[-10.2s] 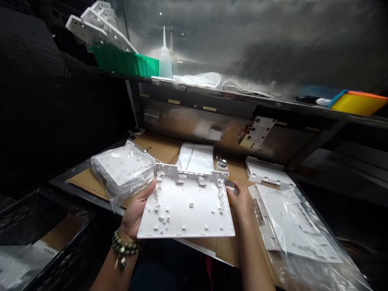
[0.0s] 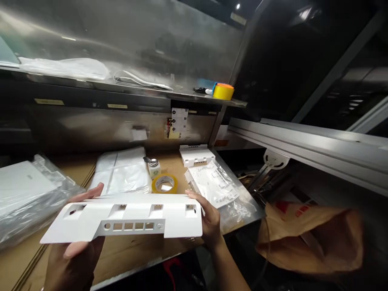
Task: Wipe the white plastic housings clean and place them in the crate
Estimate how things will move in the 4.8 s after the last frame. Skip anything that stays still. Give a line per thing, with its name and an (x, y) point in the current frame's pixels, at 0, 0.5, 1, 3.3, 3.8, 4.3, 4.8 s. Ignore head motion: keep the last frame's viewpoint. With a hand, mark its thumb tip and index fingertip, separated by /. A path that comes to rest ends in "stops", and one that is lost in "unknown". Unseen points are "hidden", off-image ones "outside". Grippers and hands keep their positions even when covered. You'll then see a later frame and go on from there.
white plastic housing: (126, 217) (124, 228) (135, 229) hidden (78, 230) (79, 231) (90, 224)
small white wiping cloth: hidden hidden hidden (172, 174) (106, 235) (106, 237) (141, 228)
right hand: (194, 209)/(191, 196) (187, 217)/(185, 198) (183, 220)/(182, 202) (168, 172)/(169, 171) (103, 244)/(104, 230) (105, 240)/(102, 232) (140, 232)/(141, 219)

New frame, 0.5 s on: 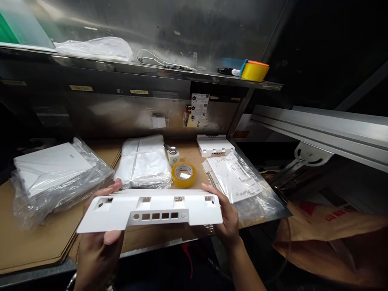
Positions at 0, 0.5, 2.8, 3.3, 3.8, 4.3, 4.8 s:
white plastic housing: (153, 209) (162, 211) hidden (113, 206) (114, 206) (122, 201) (140, 215)
small white wiping cloth: hidden hidden (192, 162) (138, 213) (138, 215) (168, 211) (204, 185)
left hand: (134, 213)/(117, 191) (125, 240)/(113, 199) unknown
right hand: (211, 206)/(209, 187) (206, 208)/(205, 191) (189, 160)/(189, 159) (136, 221)/(135, 209) (136, 218)/(134, 210) (168, 215)/(169, 203) (203, 185)/(200, 183)

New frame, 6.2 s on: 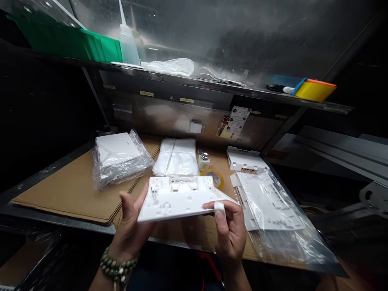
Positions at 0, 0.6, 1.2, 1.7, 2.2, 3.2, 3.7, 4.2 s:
white plastic housing: (184, 200) (178, 189) (170, 188) (169, 188) (167, 188) (151, 204) (156, 219) (170, 207)
small white wiping cloth: (219, 209) (190, 223) (158, 236) (152, 233) (161, 234) (205, 212) (216, 178) (208, 177)
left hand: (140, 189)/(159, 176) (158, 185)/(166, 175) (159, 187)/(151, 166) (161, 189)/(148, 166) (149, 192)/(151, 175) (123, 205)/(128, 188) (126, 225)/(125, 201) (160, 207)/(150, 180)
right hand: (217, 212)/(215, 205) (190, 227)/(188, 216) (164, 239)/(156, 230) (163, 237)/(154, 228) (167, 237)/(159, 229) (212, 214)/(207, 205) (218, 185)/(215, 175) (211, 183)/(210, 173)

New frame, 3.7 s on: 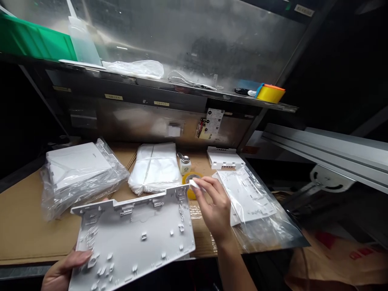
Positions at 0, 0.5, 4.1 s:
white plastic housing: (135, 239) (148, 224) (187, 239)
small white wiping cloth: (195, 184) (186, 184) hidden
left hand: (93, 259)/(92, 226) (134, 228)/(122, 197) (156, 206)/(156, 208)
right hand: (197, 190)/(193, 180) (189, 189)/(187, 180) (235, 234)/(223, 227)

